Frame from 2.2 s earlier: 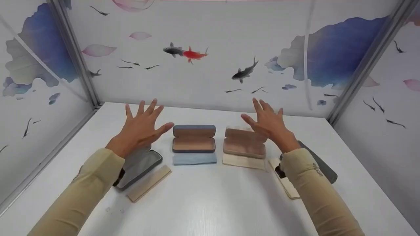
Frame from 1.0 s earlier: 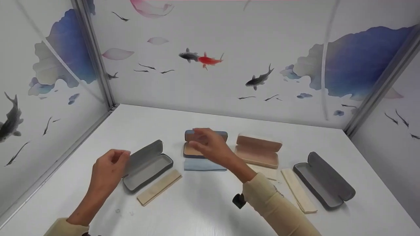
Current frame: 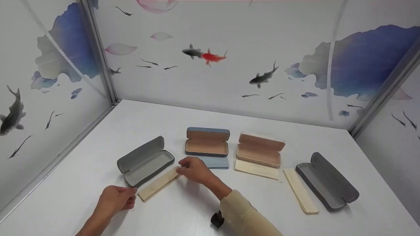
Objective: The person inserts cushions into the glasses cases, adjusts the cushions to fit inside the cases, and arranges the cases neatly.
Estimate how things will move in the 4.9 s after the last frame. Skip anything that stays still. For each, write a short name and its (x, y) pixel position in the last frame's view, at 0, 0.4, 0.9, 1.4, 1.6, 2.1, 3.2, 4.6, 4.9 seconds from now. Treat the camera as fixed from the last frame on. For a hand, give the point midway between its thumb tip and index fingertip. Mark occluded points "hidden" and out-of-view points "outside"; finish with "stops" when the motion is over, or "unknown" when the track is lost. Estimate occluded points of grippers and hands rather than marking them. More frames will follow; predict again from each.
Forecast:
beige folded cloth cushion: (159, 184) (160, 183) (160, 186) (157, 182) (156, 179) (151, 169) stops
left hand: (139, 192) (142, 194) (146, 196) (143, 187) (142, 184) (137, 175) (132, 175) (126, 163) (126, 161)
right hand: (181, 167) (180, 168) (181, 173) (181, 170) (179, 164) (175, 156) (170, 154) (166, 138) (166, 141)

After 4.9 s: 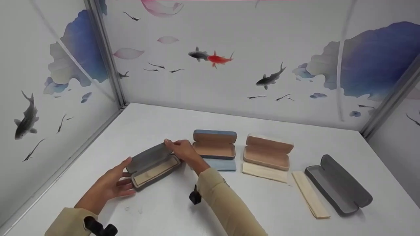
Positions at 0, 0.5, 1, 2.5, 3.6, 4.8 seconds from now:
left hand: (134, 164) (135, 166) (137, 167) (141, 176) (139, 179) (150, 145)
right hand: (173, 143) (174, 145) (174, 147) (177, 157) (177, 158) (199, 136)

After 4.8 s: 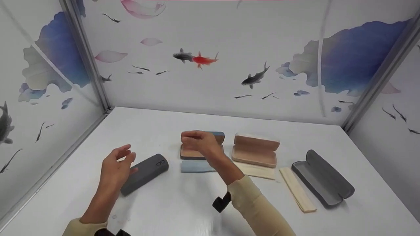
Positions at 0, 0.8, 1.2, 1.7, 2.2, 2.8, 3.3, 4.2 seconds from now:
light blue folded cloth cushion: (199, 167) (199, 167) (199, 167) (199, 167) (205, 165) (204, 167) (204, 158) (202, 148)
left hand: (136, 150) (176, 140) (185, 148) (187, 160) (185, 162) (187, 163) (188, 155) (187, 143)
right hand: (186, 138) (224, 138) (229, 145) (228, 158) (224, 164) (224, 166) (225, 157) (225, 147)

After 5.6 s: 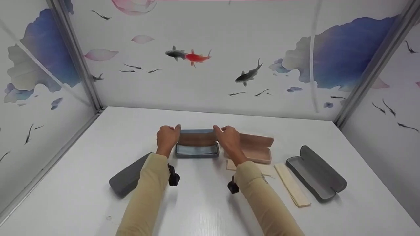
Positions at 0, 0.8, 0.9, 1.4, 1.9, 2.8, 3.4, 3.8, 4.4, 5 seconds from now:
left hand: (180, 128) (181, 132) (182, 133) (183, 138) (184, 142) (181, 146) (183, 142) (192, 137) (219, 151) (229, 160)
right hand: (222, 129) (221, 134) (221, 135) (220, 138) (220, 144) (219, 146) (224, 145) (239, 142) (257, 148) (270, 163)

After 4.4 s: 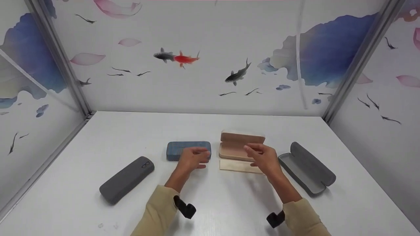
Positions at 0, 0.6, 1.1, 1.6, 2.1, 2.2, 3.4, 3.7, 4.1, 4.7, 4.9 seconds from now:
pale yellow folded cloth cushion: (240, 166) (240, 166) (241, 167) (242, 166) (239, 167) (239, 166) (241, 146) (240, 146) (242, 148) (241, 151) (241, 152)
left hand: (211, 152) (221, 160) (227, 164) (229, 164) (225, 160) (225, 159) (224, 140) (225, 141) stops
right hand: (248, 147) (262, 161) (262, 165) (259, 169) (258, 167) (258, 167) (262, 145) (263, 144) (264, 146) stops

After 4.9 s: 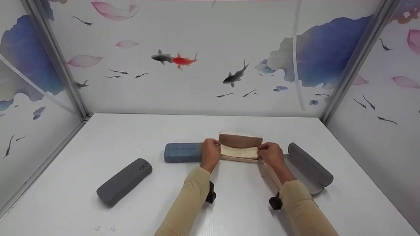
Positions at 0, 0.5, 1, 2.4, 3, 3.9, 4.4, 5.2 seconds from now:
cream glasses case with tan lining: (240, 144) (240, 144) (241, 147) (241, 151) (240, 152) (240, 151) (240, 152) (234, 151)
left hand: (221, 145) (219, 128) (226, 134) (227, 142) (228, 146) (228, 151) (227, 148) (268, 151)
right hand: (262, 150) (265, 139) (265, 133) (260, 144) (257, 151) (259, 153) (261, 153) (289, 170)

